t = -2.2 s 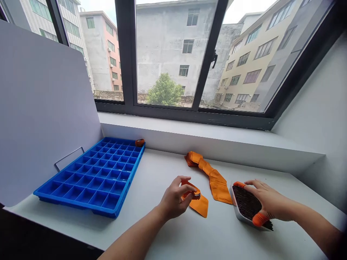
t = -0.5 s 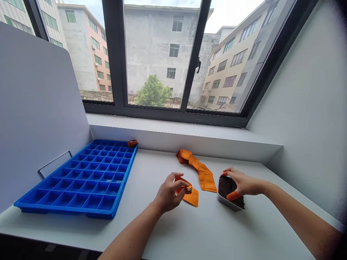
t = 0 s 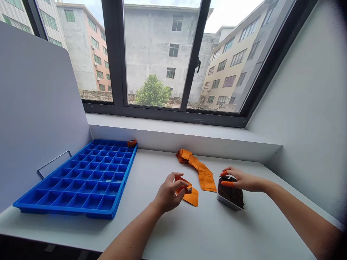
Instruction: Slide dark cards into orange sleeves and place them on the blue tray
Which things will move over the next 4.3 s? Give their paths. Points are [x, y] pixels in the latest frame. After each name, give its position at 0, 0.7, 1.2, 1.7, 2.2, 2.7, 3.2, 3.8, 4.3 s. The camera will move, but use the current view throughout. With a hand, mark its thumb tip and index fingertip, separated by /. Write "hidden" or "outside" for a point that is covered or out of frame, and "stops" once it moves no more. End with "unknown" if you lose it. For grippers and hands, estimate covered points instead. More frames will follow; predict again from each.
dark card: hidden [210, 161] [194, 173] [195, 174] [193, 177] [192, 179] [191, 181] [189, 181] [188, 179]
left hand: [187, 190]/[189, 188] [185, 182]/[186, 178] [185, 181]/[185, 178] [186, 183]/[182, 180] [186, 185]/[182, 179] [184, 187]/[181, 179] [190, 195]/[181, 177] [188, 194]/[185, 176] [188, 191]/[183, 173]
right hand: [223, 184]/[221, 179] [217, 161]/[215, 161] [200, 172]/[201, 173] [200, 173]/[200, 174] [198, 175]/[198, 177] [195, 177]/[196, 179] [193, 179]/[194, 182] [191, 180]/[191, 182] [192, 181]/[193, 175]

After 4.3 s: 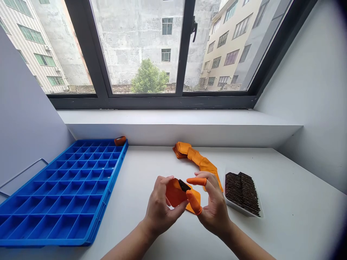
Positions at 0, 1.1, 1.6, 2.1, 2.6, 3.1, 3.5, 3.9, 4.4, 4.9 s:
dark card: [184, 186] [179, 188] [178, 187] [176, 189] hidden hidden hidden hidden hidden hidden
left hand: [184, 201]/[176, 179] [181, 199]/[174, 179] [178, 195]/[172, 185] [179, 196]/[172, 190] [179, 196]/[170, 196] [183, 197]/[178, 201] [181, 198]/[180, 203] [183, 199]/[178, 205] [180, 198]/[175, 203] [177, 201]/[178, 198]
right hand: [189, 190]/[189, 183] [190, 198]/[182, 192] [184, 199]/[179, 194] [181, 200]/[177, 196] [179, 203]/[177, 198] [178, 204]/[178, 201] [178, 204]/[180, 202] [181, 201]/[183, 203] [180, 199]/[179, 194] [183, 194]/[182, 195]

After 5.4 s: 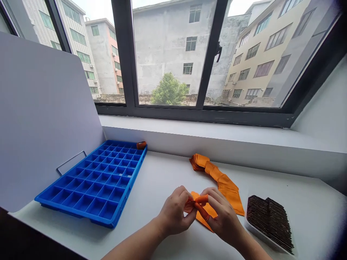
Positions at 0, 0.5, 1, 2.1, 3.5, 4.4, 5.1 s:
orange sleeve: [189, 204] [191, 203] [191, 207] [195, 206] [141, 144] stops
left hand: [193, 209]/[192, 206] [193, 207]/[195, 205] [195, 210]/[201, 203] [188, 201]/[192, 201] [143, 141]/[141, 141] [143, 147]/[143, 143] [140, 144]/[140, 144]
right hand: [198, 203]/[198, 203] [200, 202]/[197, 197] [199, 201]/[200, 192] [201, 200]/[200, 203] [199, 207]/[198, 209] stops

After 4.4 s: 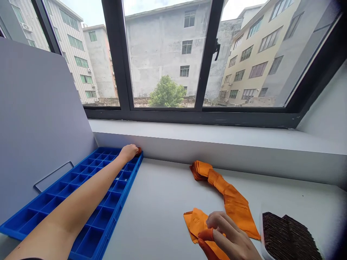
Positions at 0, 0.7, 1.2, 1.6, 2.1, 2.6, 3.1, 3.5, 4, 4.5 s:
left hand: [138, 154]/[138, 149] [134, 151]/[134, 150] [160, 170]/[160, 165] [199, 250]/[201, 219] [210, 255]/[211, 232] unknown
right hand: [205, 235]/[206, 242] [204, 231]/[205, 241] [209, 231]/[205, 236] [217, 225]/[212, 231] [214, 220]/[207, 219] [208, 219]/[204, 221] [207, 221]/[202, 220] [204, 235]/[202, 227] [207, 221]/[206, 221] [204, 232]/[206, 233]

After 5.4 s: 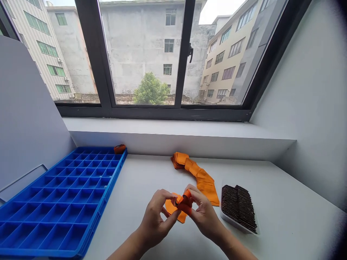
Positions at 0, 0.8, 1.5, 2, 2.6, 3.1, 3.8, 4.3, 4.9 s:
orange sleeve: [182, 203] [184, 203] [182, 200] [181, 208] [180, 215] [180, 213] [179, 207] stops
left hand: [177, 211]/[179, 200] [170, 201]/[180, 197] [171, 200]/[174, 196] [176, 207]/[177, 197] [177, 211]/[176, 202] [176, 211]/[182, 204] [172, 204]/[181, 194] stops
right hand: [178, 201]/[181, 206] [177, 201]/[179, 199] [181, 199]/[178, 200] [178, 205]/[180, 206] [180, 205]/[189, 213] [181, 203]/[190, 210] [178, 204]/[178, 203] [176, 206]/[184, 210] [178, 205]/[180, 208]

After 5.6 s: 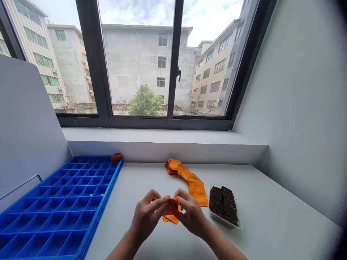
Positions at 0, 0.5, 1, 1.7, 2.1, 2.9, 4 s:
orange sleeve: [171, 207] [167, 204] [166, 205] [168, 211] [169, 213] [172, 218] [166, 210]
left hand: [165, 203]/[171, 196] [164, 202]/[165, 197] [169, 207]/[168, 197] [173, 215]/[171, 210] [175, 219]/[175, 218] [179, 225]/[179, 220] [172, 212]/[165, 216]
right hand: [170, 204]/[175, 210] [166, 211]/[166, 211] [166, 211]/[164, 210] [166, 213]/[171, 214] [166, 216]/[169, 214] [165, 217]/[171, 215] [172, 210]/[165, 197]

